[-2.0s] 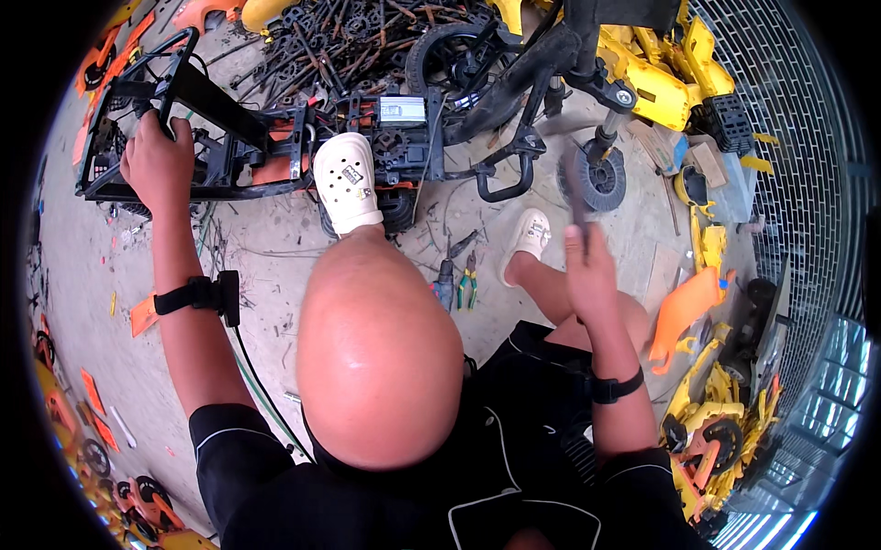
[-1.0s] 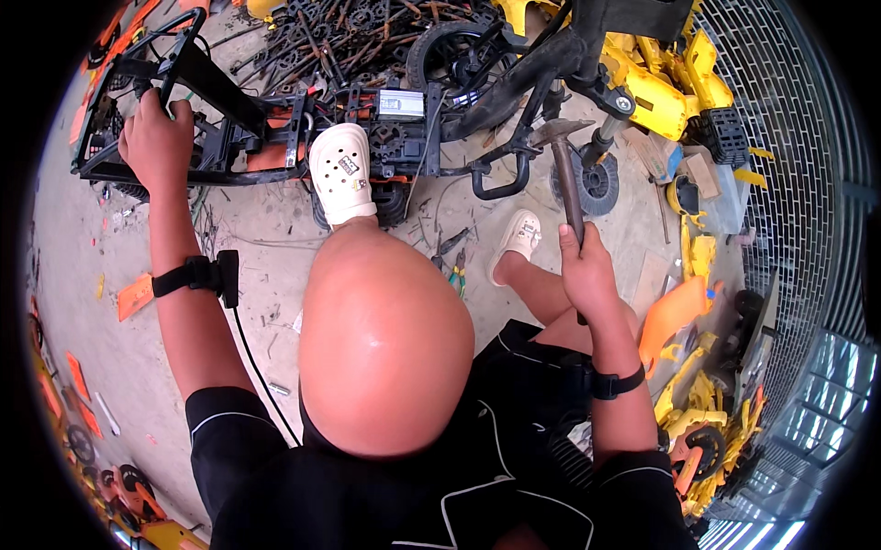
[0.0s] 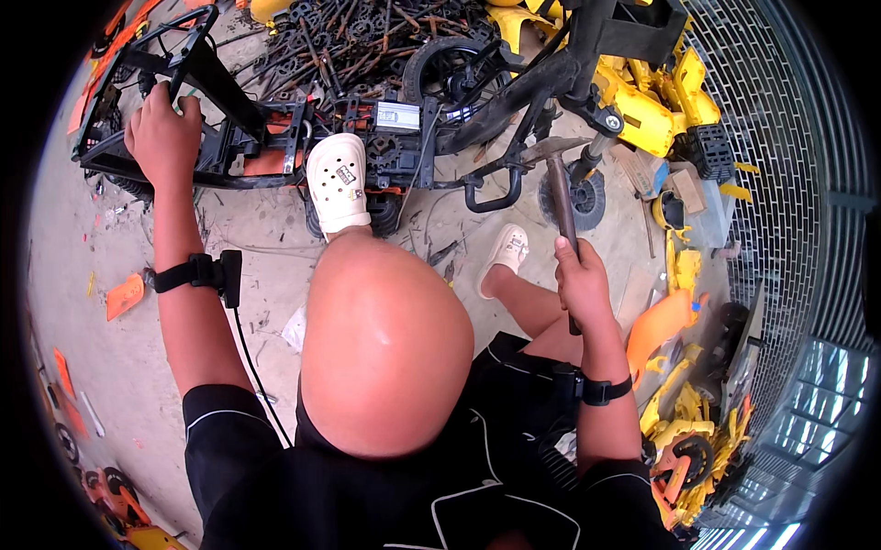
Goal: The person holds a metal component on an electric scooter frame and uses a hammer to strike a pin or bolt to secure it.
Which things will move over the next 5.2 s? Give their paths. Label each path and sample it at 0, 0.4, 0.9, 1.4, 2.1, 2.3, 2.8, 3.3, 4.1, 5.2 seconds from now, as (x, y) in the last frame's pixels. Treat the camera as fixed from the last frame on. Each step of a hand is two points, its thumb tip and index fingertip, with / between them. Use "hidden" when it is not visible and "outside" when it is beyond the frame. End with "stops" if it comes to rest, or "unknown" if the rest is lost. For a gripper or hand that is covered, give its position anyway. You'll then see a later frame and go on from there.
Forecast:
hammer with dark metal handle: (563, 209) (564, 222) (587, 202) (558, 207) (586, 202) (582, 201) (581, 206) (564, 198) (587, 207) (571, 203)
left hand: (181, 96)/(166, 86) (180, 95)/(165, 82) (178, 99)/(162, 87) (177, 104)/(161, 89) (447, 147)/(452, 129) (500, 173)/(502, 155) (618, 92)/(616, 74) (708, 169)/(678, 136) (513, 168)/(508, 150) (517, 154)/(515, 146)
right hand: (561, 237)/(562, 255) (555, 247)/(564, 258) (580, 234)/(577, 254) (553, 236)/(555, 254) (568, 213)/(563, 224) (563, 211)/(559, 221) (562, 216)/(557, 221) (546, 208)/(542, 213) (574, 223)/(567, 229) (559, 237)/(558, 247)

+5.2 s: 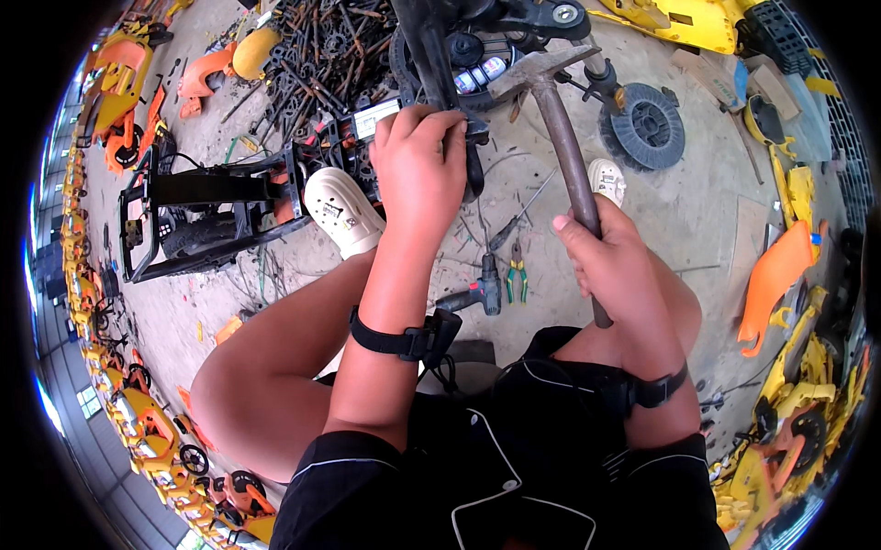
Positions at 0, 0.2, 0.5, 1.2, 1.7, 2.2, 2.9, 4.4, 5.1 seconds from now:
hammer with dark metal handle: (570, 162) (626, 155) (779, 200) hidden hidden hidden hidden hidden hidden
small metal pin: hidden (507, 130) (609, 246) hidden hidden hidden outside outside outside
left hand: (459, 126)/(454, 117) (499, 138)/(497, 133) (593, 255)/(590, 236) unknown
right hand: (558, 220)/(568, 232) (564, 219)/(589, 216) (625, 268)/(684, 255) unknown

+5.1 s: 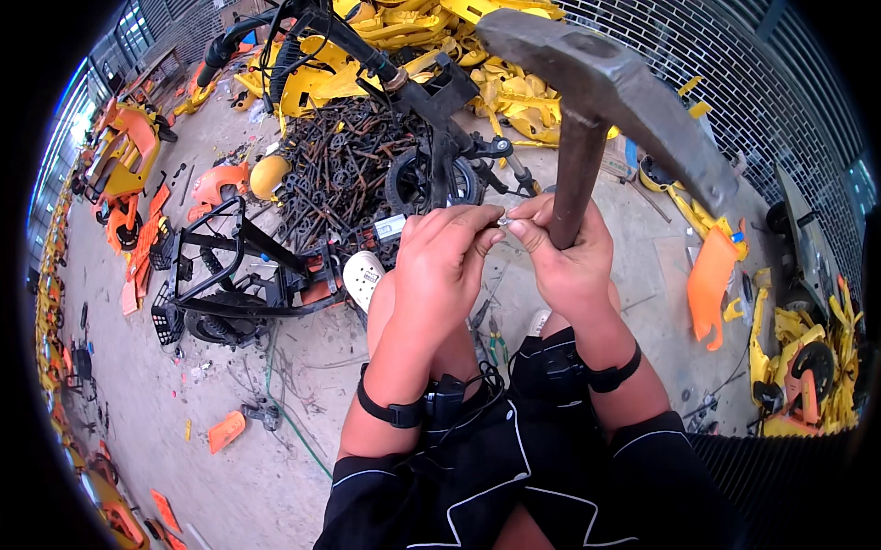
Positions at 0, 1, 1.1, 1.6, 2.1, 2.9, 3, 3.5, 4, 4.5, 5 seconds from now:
hammer with dark metal handle: (581, 148) (643, 183) (650, 195) (637, 195) (615, 178) (693, 211) (700, 215) (618, 180) (511, 221) (492, 225) (491, 221)
small metal pin: (504, 221) (521, 238) (526, 235) (508, 233) (507, 253) (566, 235) (567, 237) (465, 202) (457, 214) stops
left hand: (497, 232)/(493, 214) (524, 255)/(514, 218) (528, 255)/(522, 222) (501, 247)/(495, 228) (493, 253)/(477, 236) (555, 254)/(550, 230) (557, 255)/(551, 238) (464, 200)/(465, 204) (452, 215)/(449, 220) stops
right hand: (513, 223)/(536, 220) (535, 233)/(570, 223) (541, 234)/(576, 227) (538, 245)/(571, 236) (520, 251)/(553, 237) (582, 236)/(619, 227) (584, 237)/(621, 229) (595, 196)/(587, 199) (505, 231)/(510, 239) (490, 236)/(499, 238) (488, 235)/(498, 238)

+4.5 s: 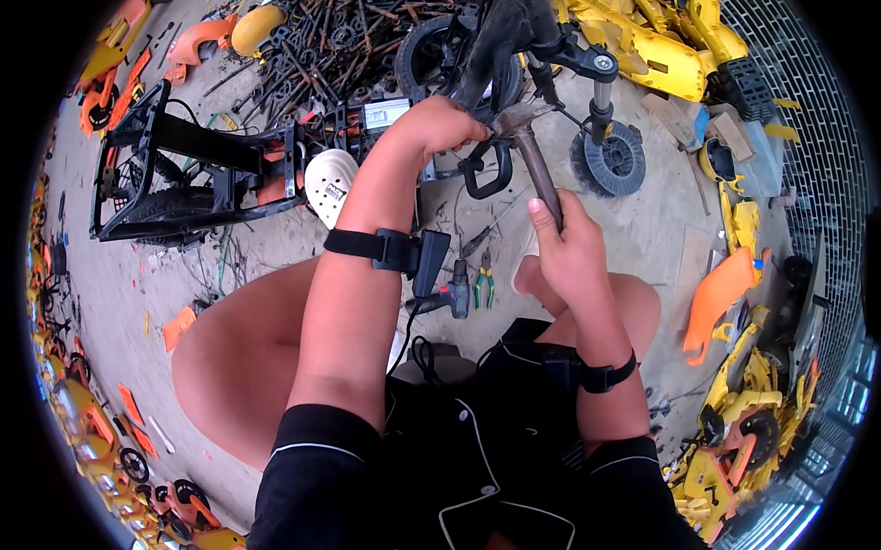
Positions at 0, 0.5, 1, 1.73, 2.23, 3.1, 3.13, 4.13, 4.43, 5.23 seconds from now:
hammer with dark metal handle: (541, 181) (541, 175) (537, 173) (537, 176) (556, 172) (544, 174) (544, 174) (544, 166) (546, 163) (541, 170)

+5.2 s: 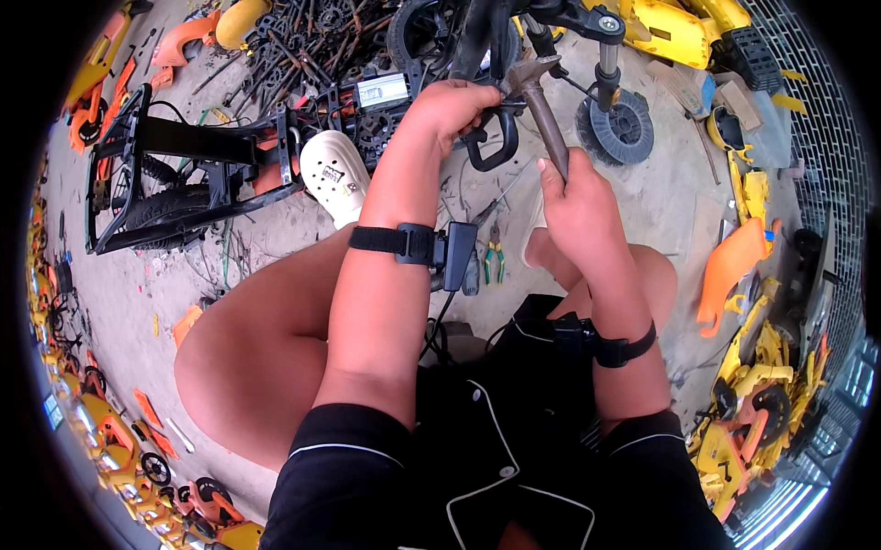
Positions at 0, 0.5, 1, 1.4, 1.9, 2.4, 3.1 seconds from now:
hammer with dark metal handle: (551, 137) (552, 137) (553, 138) (552, 137) (552, 137) (606, 147) (573, 145)
right hand: (545, 162)/(561, 174) (546, 162)/(563, 174) (544, 166)/(563, 174) (545, 164)/(565, 173) (545, 164)/(564, 172) (589, 153)/(581, 169) (557, 156)/(558, 168)

